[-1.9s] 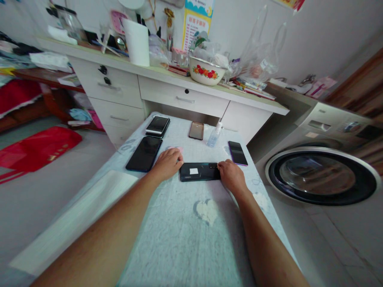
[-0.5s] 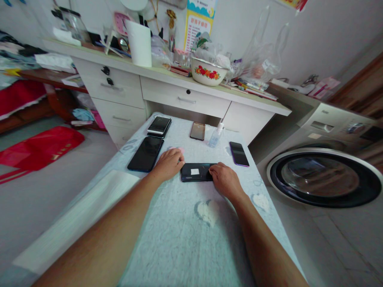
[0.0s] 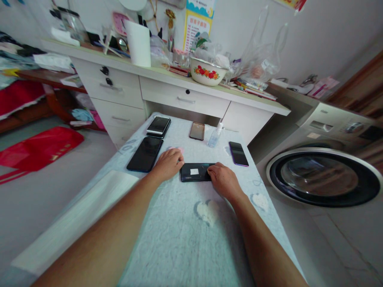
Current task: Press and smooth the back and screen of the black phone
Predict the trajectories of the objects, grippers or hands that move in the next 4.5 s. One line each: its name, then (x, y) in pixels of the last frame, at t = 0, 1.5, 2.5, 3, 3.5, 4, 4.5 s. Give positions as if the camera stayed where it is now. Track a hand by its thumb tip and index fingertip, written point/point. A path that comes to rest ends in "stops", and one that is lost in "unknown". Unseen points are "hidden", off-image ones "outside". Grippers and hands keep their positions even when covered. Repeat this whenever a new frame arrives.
right hand: (211, 170)/(208, 174) (205, 172)/(203, 177) (204, 172)/(202, 177) (192, 177)/(192, 182) (202, 170)/(201, 173) (211, 168)/(209, 173) (203, 175)/(201, 180)

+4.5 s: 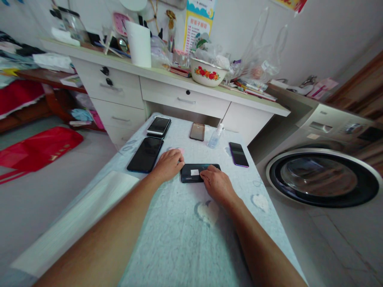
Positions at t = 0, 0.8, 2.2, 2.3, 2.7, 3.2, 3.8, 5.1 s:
right hand: (203, 175)/(202, 181) (184, 183)/(182, 186) (222, 177)/(219, 180) (223, 177)/(220, 180) (221, 171)/(219, 174) (210, 169)/(208, 174) (221, 168)/(218, 170) (216, 162)/(214, 166)

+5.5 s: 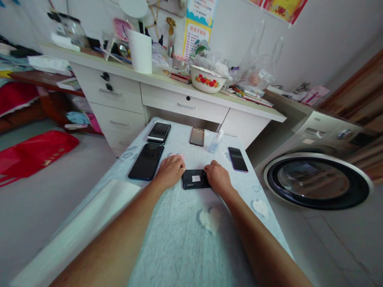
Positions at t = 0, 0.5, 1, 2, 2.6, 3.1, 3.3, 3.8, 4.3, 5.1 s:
left hand: (183, 168)/(184, 169) (179, 167)/(184, 168) (178, 167)/(183, 168) (183, 169)/(183, 169) (183, 169)/(184, 169) (183, 169)/(184, 169) (183, 169)/(183, 169) (184, 169)/(185, 169) (185, 169)/(186, 169) (194, 179)/(191, 173)
right hand: (206, 169)/(205, 173) (189, 170)/(187, 173) (184, 176)/(182, 179) (189, 174)/(187, 178) (206, 170)/(204, 174) (207, 173)/(205, 179) (208, 178)/(205, 183) (210, 173)/(206, 177) (220, 170)/(217, 173) (216, 176)/(213, 180)

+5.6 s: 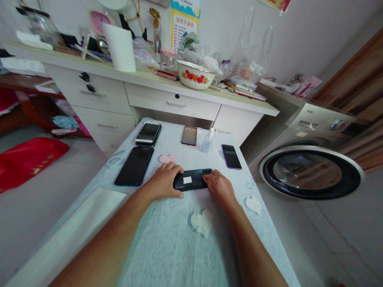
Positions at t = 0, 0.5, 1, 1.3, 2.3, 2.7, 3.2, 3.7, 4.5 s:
left hand: (180, 196)/(183, 175) (180, 194)/(182, 176) (180, 192)/(182, 176) (180, 188)/(178, 179) (185, 175)/(184, 176) (186, 175)/(185, 177) (180, 180)/(181, 176) (183, 181)/(183, 175) (185, 183)/(182, 178)
right hand: (206, 178)/(202, 181) (214, 176)/(210, 176) (217, 175)/(213, 175) (218, 174)/(215, 174) (223, 169)/(219, 170) (221, 169)/(219, 169) (220, 171)/(215, 169) (209, 175)/(203, 174) (185, 181)/(180, 178)

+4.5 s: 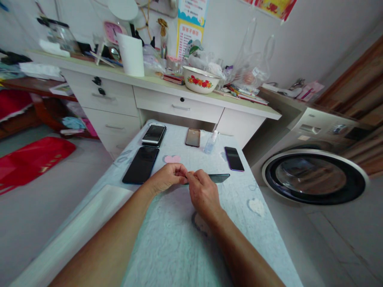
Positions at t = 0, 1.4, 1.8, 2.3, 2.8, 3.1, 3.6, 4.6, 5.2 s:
left hand: (189, 182)/(186, 177) (189, 180)/(186, 176) (189, 180)/(186, 176) (190, 177)/(188, 174) (189, 176)/(187, 175) (190, 176)/(188, 175) (190, 176)/(189, 175) (190, 174)/(192, 175) (185, 172)/(187, 173)
right hand: (190, 180)/(185, 177) (203, 177)/(197, 174) (203, 177)/(198, 174) (197, 177)/(192, 176) (201, 177)/(196, 174) (199, 177)/(195, 176) (206, 176)/(200, 172) (199, 177)/(194, 173) (224, 171)/(218, 167)

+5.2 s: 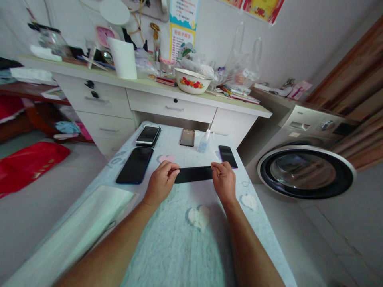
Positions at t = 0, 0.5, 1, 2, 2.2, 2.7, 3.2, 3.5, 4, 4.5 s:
right hand: (216, 168)/(210, 164) (216, 170)/(212, 170) (215, 171)/(211, 171) (214, 174)/(211, 176) (215, 169)/(212, 168) (214, 173)/(211, 174) (214, 171)/(211, 171) (215, 169)/(212, 168) (213, 175)/(211, 177) (217, 166)/(213, 164)

